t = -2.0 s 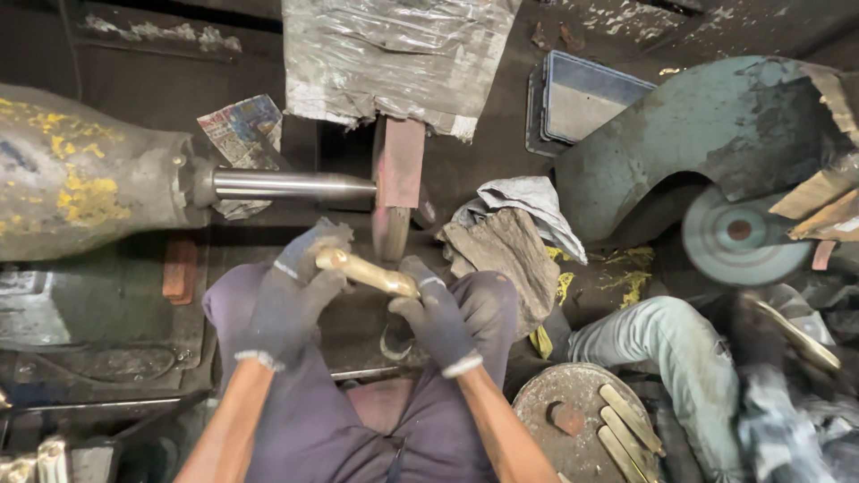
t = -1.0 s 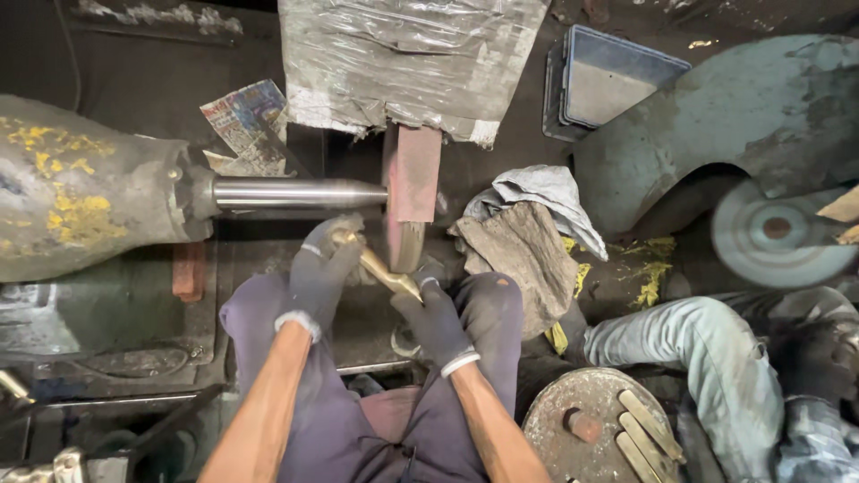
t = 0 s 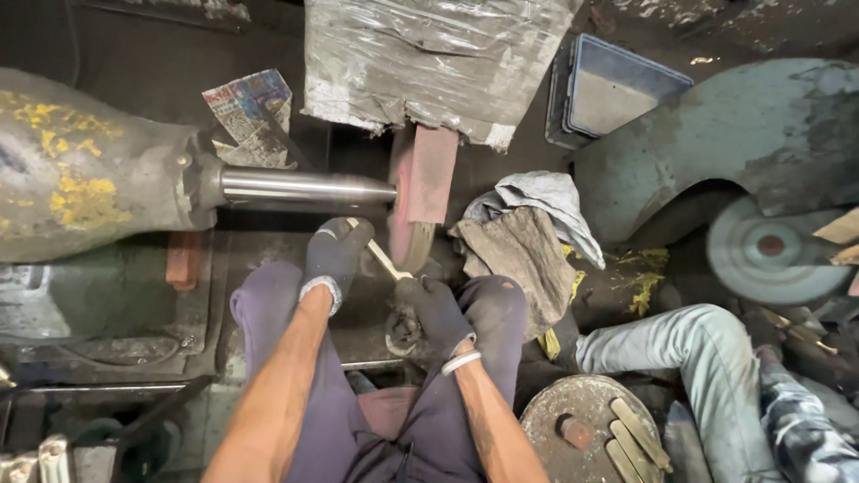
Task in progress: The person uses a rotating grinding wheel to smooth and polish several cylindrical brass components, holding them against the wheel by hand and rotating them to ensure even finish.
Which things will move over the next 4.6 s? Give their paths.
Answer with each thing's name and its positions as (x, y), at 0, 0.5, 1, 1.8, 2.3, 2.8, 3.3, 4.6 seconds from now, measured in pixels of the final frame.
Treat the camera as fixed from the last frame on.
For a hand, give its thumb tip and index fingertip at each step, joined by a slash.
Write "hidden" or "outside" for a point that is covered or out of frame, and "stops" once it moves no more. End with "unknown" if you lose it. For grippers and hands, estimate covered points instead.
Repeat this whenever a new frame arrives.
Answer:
brass handle piece: (383, 256) (385, 256) (386, 256) (458, 404) (377, 279) (395, 282) (388, 265) (438, 347)
red-brown polishing compound block: (574, 432) (574, 432) (574, 432) (574, 432) (576, 393) (463, 318) (423, 270) (587, 443)
small grey rag: (354, 215) (357, 216) (380, 261) (440, 377) (338, 271) (355, 284) hidden (383, 347)
small grey rag: (404, 326) (403, 326) (403, 326) (479, 357) hidden hidden hidden (490, 317)
left hand: (370, 227)/(371, 231) (369, 242)/(365, 211) (373, 229)/(371, 229) (434, 419)/(437, 353) (349, 274)/(347, 288) (364, 284)/(362, 262) (376, 275)/(391, 256) (384, 368)/(392, 327)
right hand: (401, 284)/(397, 294) (402, 293)/(409, 285) (407, 290)/(400, 297) (489, 423)/(515, 384) (600, 413)/(603, 400) (462, 345)/(464, 317) (420, 299)/(402, 274) (481, 352)/(474, 316)

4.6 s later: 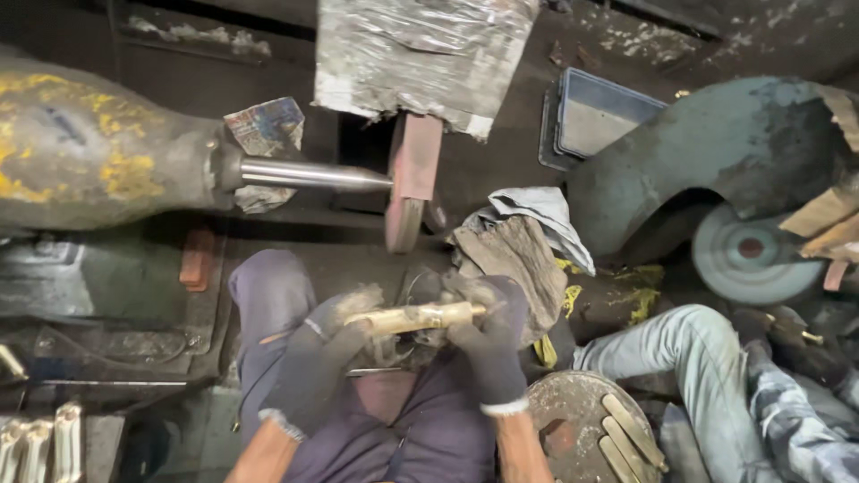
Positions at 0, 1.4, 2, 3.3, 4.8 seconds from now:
brass handle piece: (413, 318) (403, 271) (398, 268) (452, 355) (429, 278)
small grey rag: (362, 311) (381, 283) (380, 279) (391, 312) hidden
small grey rag: (463, 295) (430, 283) (426, 276) hidden (450, 295)
left hand: (361, 328)/(372, 297) (378, 272)/(373, 252) (381, 270)/(384, 254) (389, 331)/(408, 301) (383, 263)/(398, 261)
right hand: (454, 328)/(449, 294) (445, 267)/(434, 258) (440, 261)/(432, 253) (474, 412)/(498, 354) (440, 286)/(447, 262)

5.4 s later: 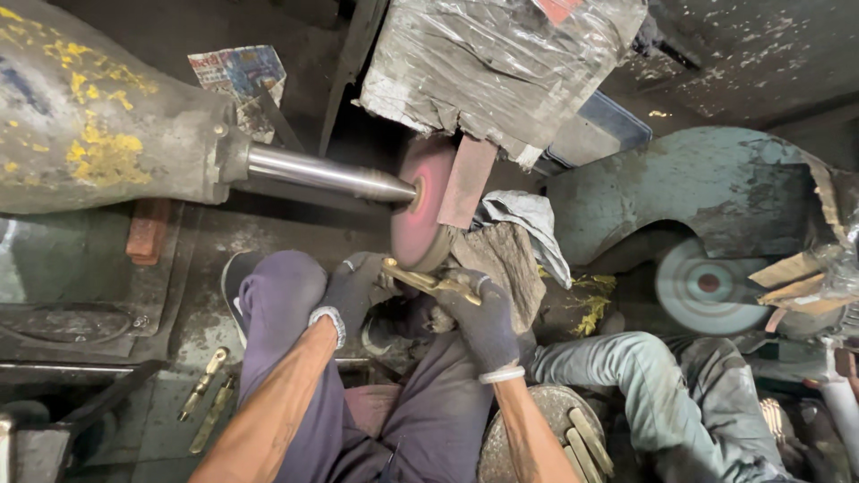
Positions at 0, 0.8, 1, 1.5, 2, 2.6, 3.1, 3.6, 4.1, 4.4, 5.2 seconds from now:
brass handle piece: (427, 282) (413, 277) (413, 291) (436, 434) (435, 345) (419, 286) (404, 282) (398, 280) (416, 283) (431, 367) (436, 439)
small grey rag: hidden hidden (367, 293) (445, 337) (380, 330) (374, 285) (371, 288) (367, 286) (388, 295) (402, 299) (444, 333)
small grey rag: (443, 309) (437, 304) (432, 326) outside (470, 330) (438, 302) (427, 297) (425, 293) (438, 302) (454, 407) outside
left hand: (378, 259)/(394, 260) (372, 251)/(382, 261) (367, 262)/(379, 267) (450, 359)/(466, 337) (375, 342)/(390, 313) (382, 273)/(392, 270) (375, 279)/(385, 281) (369, 276)/(379, 276) (386, 272)/(388, 284) (394, 310)/(411, 295) (436, 358)/(448, 331)
right hand: (443, 293)/(449, 277) (434, 283)/(448, 273) (425, 309)/(455, 294) outside/(404, 445) (467, 359)/(466, 327) (446, 290)/(443, 278) (428, 292)/(433, 282) (437, 272)/(430, 261) (455, 271)/(447, 279) (462, 396)/(439, 387) outside/(395, 431)

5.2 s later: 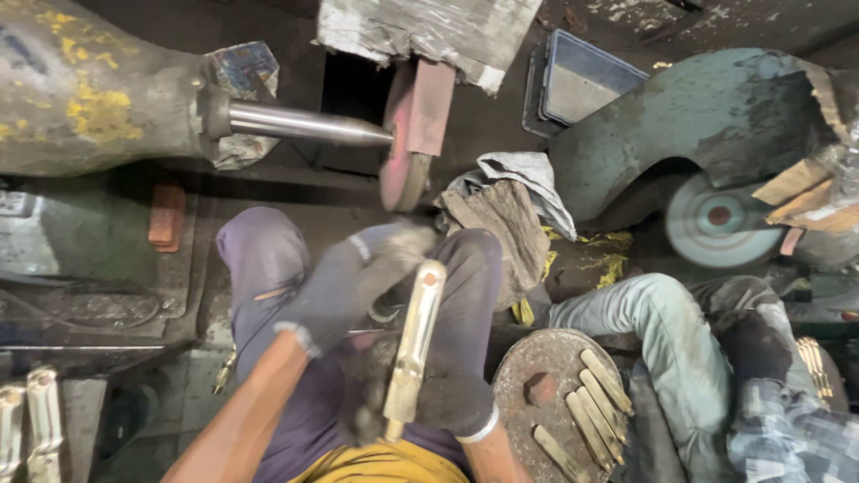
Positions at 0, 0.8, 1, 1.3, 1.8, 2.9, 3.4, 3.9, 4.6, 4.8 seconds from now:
brass handle piece: (413, 346) (370, 274) (361, 259) (353, 245) (368, 228) (387, 252) (392, 254) (382, 226) (370, 224) (380, 228)
red-brown polishing compound block: (541, 389) (540, 392) (539, 393) (503, 345) (382, 241) (520, 360) stops
small grey rag: (409, 246) (344, 253) (331, 254) (318, 256) (338, 227) (348, 252) (348, 256) (345, 240) (337, 236) (347, 240)
small grey rag: (369, 396) hidden hidden hidden hidden hidden (444, 254) (422, 237) (402, 243) (409, 248)
right hand: (411, 394)/(380, 349) (548, 393)/(543, 367) (535, 392)/(538, 377) (506, 360)/(505, 322) (388, 238)/(376, 244) (509, 359)/(535, 357) (431, 280)/(437, 253) (422, 245)/(421, 236) (409, 243)/(407, 236) (417, 246)/(413, 235)

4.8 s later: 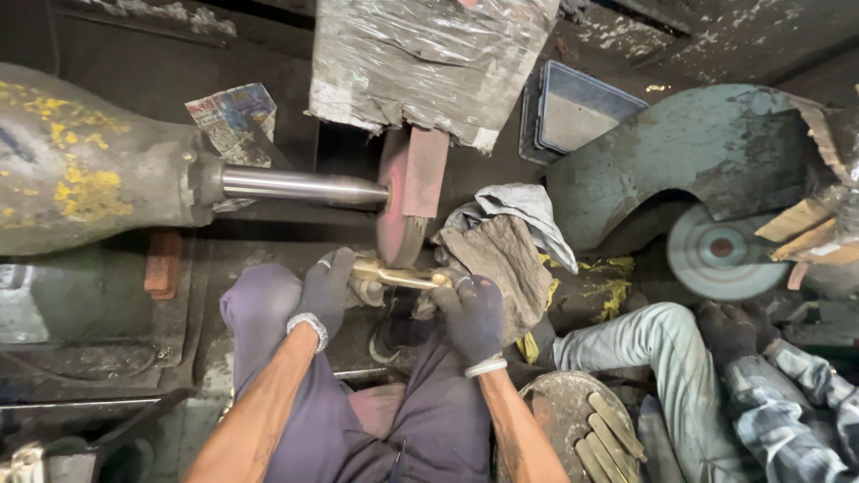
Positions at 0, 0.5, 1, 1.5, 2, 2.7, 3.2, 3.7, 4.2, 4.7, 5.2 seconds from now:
brass handle piece: (399, 276) (384, 273) (396, 274) (393, 273) (391, 270) (390, 354) (375, 302) (385, 278) (386, 277) (385, 275) (379, 279)
small grey rag: (365, 287) (353, 283) (367, 284) (365, 285) (363, 282) (336, 320) (340, 297) (360, 276) (366, 275) (364, 277) (362, 287)
small grey rag: (429, 298) (417, 296) (426, 300) (423, 298) (417, 299) (459, 343) (416, 297) (399, 295) stops
left hand: (345, 251)/(363, 257) (334, 248)/(358, 256) (345, 248)/(359, 257) (343, 246)/(355, 259) (340, 242)/(356, 254) (325, 342)/(353, 299) (333, 320)/(347, 286) (355, 276)/(358, 253) (359, 272)/(357, 251) (353, 275)/(352, 257) (350, 269)/(343, 255)
right hand: (438, 295)/(434, 284) (428, 294)/(426, 287) (437, 290)/(439, 287) (434, 286)/(434, 281) (431, 283)/(432, 282) (445, 387)/(453, 345) (419, 304)/(404, 284) (414, 281)/(401, 267) (414, 278)/(400, 270) (417, 275)/(403, 269) (413, 274)/(399, 280)

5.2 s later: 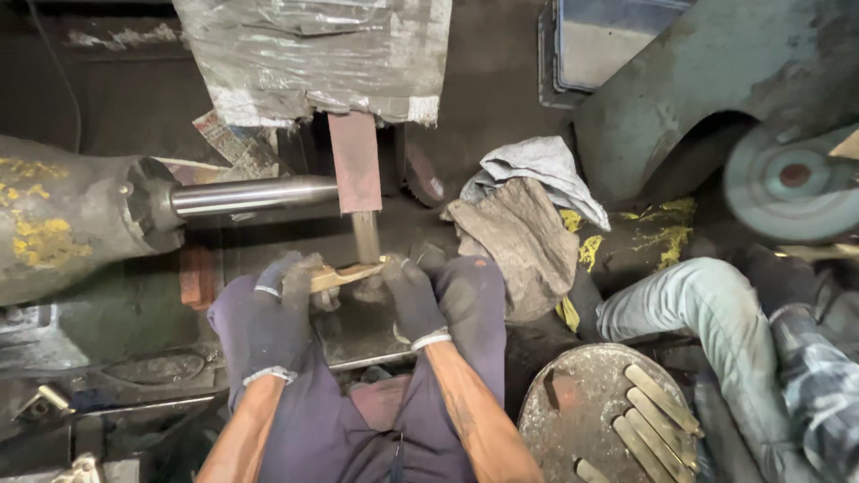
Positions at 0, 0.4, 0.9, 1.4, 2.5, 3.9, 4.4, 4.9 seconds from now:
brass handle piece: (345, 275) (347, 269) (343, 270) (419, 381) (378, 316) (364, 396) (357, 362) (369, 307)
small grey rag: (322, 287) (324, 288) (325, 293) (365, 444) hidden (348, 321) (350, 295) hidden
small grey rag: (372, 287) (371, 282) (372, 286) (391, 396) (353, 350) (344, 435) (315, 413) (331, 335)
left hand: (302, 271)/(300, 256) (298, 266)/(299, 254) (298, 262)/(307, 263) (307, 390)/(326, 369) (353, 274)/(370, 277) (341, 342)/(361, 311) (351, 300)/(373, 288) (362, 267)/(374, 262)
right hand: (386, 264)/(374, 272) (377, 280)/(370, 272) (387, 256)/(377, 264) (407, 432)/(396, 381) (367, 334)/(353, 327) outside/(344, 407) (352, 390)/(324, 368) (364, 303)/(333, 300)

